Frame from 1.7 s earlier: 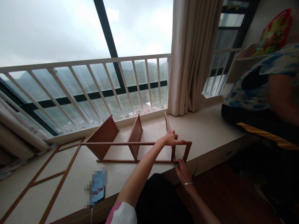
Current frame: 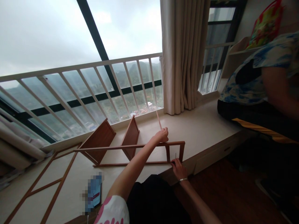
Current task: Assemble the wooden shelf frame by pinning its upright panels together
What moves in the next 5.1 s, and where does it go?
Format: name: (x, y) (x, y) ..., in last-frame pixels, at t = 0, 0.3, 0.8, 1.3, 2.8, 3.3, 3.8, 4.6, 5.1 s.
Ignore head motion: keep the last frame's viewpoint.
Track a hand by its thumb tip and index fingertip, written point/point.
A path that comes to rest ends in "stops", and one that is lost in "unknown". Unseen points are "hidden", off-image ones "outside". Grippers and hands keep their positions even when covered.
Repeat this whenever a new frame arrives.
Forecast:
small wooden shelf panel: (162, 131) (165, 130) (165, 129) (166, 130) (168, 131) stops
left hand: (166, 138)/(167, 134) (167, 138)/(170, 133) (168, 138)/(171, 133) (169, 137)/(171, 132) (171, 136)/(173, 134) (172, 136)/(174, 133) (172, 137)/(174, 134) (173, 137)/(175, 134) (173, 138)/(175, 138)

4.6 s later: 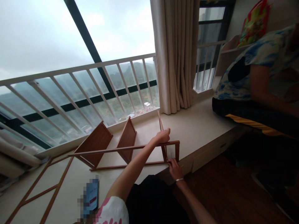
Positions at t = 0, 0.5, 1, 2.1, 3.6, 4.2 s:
left hand: (166, 137)/(169, 134) (166, 138)/(169, 137) (173, 142)/(167, 141) (171, 145)/(168, 140) (176, 143)/(169, 142) (175, 143)/(170, 142)

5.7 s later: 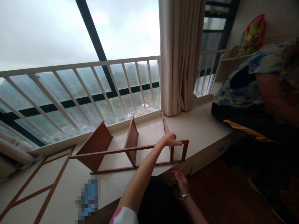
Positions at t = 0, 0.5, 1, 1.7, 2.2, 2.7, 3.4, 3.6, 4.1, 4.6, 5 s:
right hand: (176, 174)/(176, 172) (176, 175)/(176, 173) (176, 175)/(176, 172) (176, 175)/(176, 172) (176, 175)/(176, 172) (177, 174)/(176, 172) (176, 174)/(176, 172) (176, 174)/(176, 172) (176, 175)/(176, 172) (176, 175)/(177, 173) (176, 181)/(176, 179)

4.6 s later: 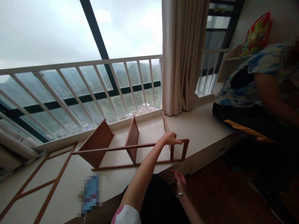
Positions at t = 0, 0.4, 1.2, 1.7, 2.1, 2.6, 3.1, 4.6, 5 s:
metal hex key: (175, 169) (173, 173) (173, 169) (171, 176) (172, 177) (177, 175) (174, 175) (175, 167) (175, 167)
right hand: (176, 173)/(176, 171) (176, 179)/(176, 177) (174, 176)/(173, 173) (173, 178)/(174, 175) (177, 175)/(174, 177) (175, 178)/(178, 177) (173, 175)/(175, 177) (175, 171)/(175, 172) (175, 171)/(175, 172)

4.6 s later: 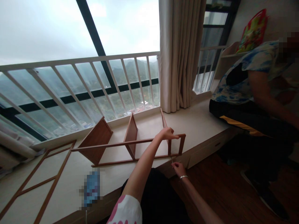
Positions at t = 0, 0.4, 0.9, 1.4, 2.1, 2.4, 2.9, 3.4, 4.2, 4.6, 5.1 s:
right hand: (172, 164)/(172, 166) (172, 164)/(172, 166) (172, 163)/(171, 164) (171, 162)/(169, 163) (171, 161)/(171, 163) (171, 162)/(171, 163) (171, 162)/(171, 162) (172, 161)/(173, 161) (172, 161)/(173, 160) (172, 161)/(171, 159) (173, 164)/(171, 159)

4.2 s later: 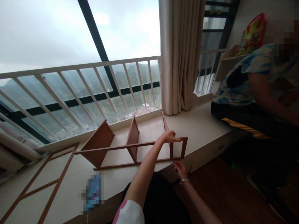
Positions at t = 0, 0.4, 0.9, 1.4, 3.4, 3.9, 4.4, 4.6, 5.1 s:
right hand: (175, 164)/(176, 163) (174, 164)/(173, 163) (175, 167)/(173, 162) (173, 168)/(173, 161) (176, 167)/(177, 169) (176, 167)/(177, 169) (177, 168)/(176, 168) (176, 169)/(176, 168) (175, 170)/(176, 169)

